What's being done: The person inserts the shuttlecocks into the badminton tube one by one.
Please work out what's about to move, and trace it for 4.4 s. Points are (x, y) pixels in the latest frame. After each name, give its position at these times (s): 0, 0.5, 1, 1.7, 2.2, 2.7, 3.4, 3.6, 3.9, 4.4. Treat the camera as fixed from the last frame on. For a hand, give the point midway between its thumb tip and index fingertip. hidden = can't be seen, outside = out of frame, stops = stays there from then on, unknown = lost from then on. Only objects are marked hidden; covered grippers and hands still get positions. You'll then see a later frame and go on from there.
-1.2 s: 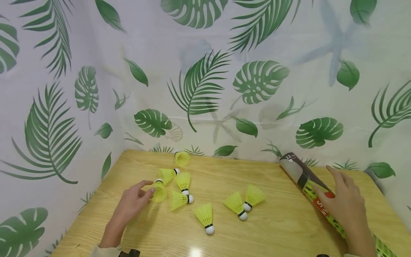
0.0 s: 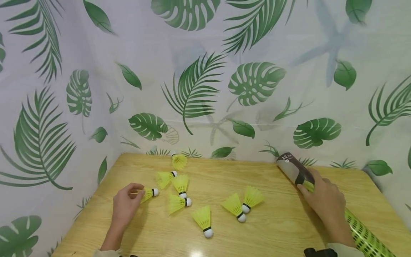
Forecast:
badminton tube: (332, 211) (338, 205) (342, 205) (344, 200) (337, 201) (330, 203) (326, 204) (323, 201) (321, 199) (318, 200)
yellow shuttlecock: (148, 193) (149, 199) (147, 197) (149, 184) (153, 175) (165, 171) (181, 162) (186, 156) (196, 151) (201, 148)
left hand: (156, 184) (155, 189) (154, 187) (154, 176) (158, 168) (167, 163) (182, 155) (187, 150) (195, 145) (201, 141)
right hand: (301, 173) (307, 169) (314, 167) (319, 164) (311, 164) (309, 170) (303, 172) (301, 172) (301, 172) (298, 170)

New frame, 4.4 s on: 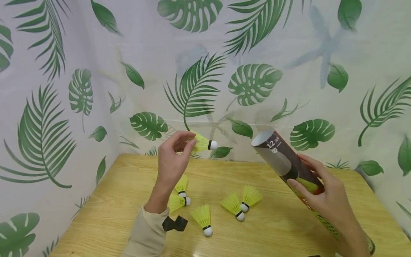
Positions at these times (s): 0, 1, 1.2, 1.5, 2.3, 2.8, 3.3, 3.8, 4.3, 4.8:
yellow shuttlecock: (204, 144) (234, 135) (241, 138) (252, 139) (260, 141) (260, 141) (256, 144) (259, 145) stops
left hand: (203, 138) (231, 131) (238, 131) (250, 135) (259, 146) (260, 149) (249, 154) (240, 173) (240, 193) (238, 193)

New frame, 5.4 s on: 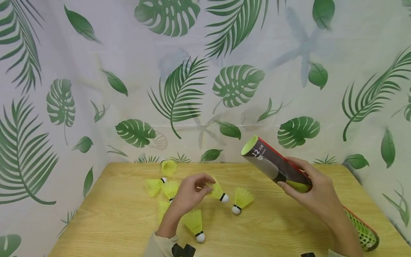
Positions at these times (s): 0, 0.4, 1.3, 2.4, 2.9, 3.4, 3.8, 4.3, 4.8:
yellow shuttlecock: (217, 191) (212, 179) (204, 159) (226, 142) (237, 146) (245, 144) (249, 143) (252, 145) (255, 146)
left hand: (220, 181) (214, 172) (206, 154) (226, 137) (237, 141) (247, 145) (251, 147) (253, 148) (253, 150)

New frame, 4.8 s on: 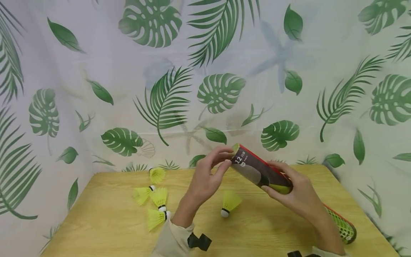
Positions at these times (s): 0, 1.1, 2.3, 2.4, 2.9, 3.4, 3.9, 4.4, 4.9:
yellow shuttlecock: (230, 203) (230, 203) (224, 200) (224, 198) (220, 188) (217, 169) (217, 148) (230, 144) (238, 147)
left hand: (236, 154) (232, 189) (228, 187) (227, 185) (221, 177) (215, 162) (214, 144) (228, 140) (239, 146)

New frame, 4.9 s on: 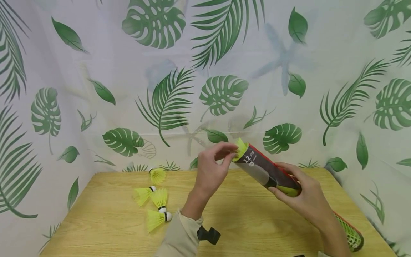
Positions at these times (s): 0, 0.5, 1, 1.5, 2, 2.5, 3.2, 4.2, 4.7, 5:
yellow shuttlecock: (185, 232) (185, 232) (185, 232) (185, 232) (185, 232) (185, 232) (184, 230) (182, 200) (187, 181) (189, 171)
left hand: (241, 149) (243, 152) (244, 154) (244, 156) (225, 164) (201, 193) (191, 215) (190, 190) (193, 175) (196, 166)

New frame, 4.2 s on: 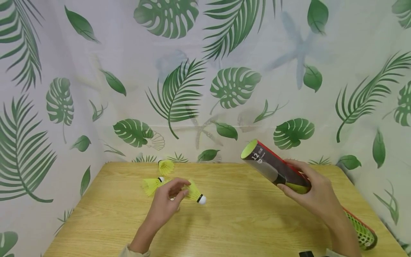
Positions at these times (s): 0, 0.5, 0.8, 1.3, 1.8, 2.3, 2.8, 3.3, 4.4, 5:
badminton tube: (306, 191) (305, 192) (304, 192) (300, 192) (294, 192) (293, 192) stops
yellow shuttlecock: (249, 148) (248, 149) (247, 149) (242, 151) (237, 154) hidden hidden hidden hidden hidden
yellow shuttlecock: (195, 193) (201, 176) (206, 166) (207, 163) (216, 151) (229, 151) (233, 152) (233, 150) (232, 150) (232, 154)
left hand: (198, 183) (202, 168) (205, 160) (205, 158) (213, 148) (228, 148) (233, 151) (235, 153) (233, 156) (197, 175)
right hand: (281, 170) (280, 171) (279, 171) (275, 171) (270, 172) (270, 173) stops

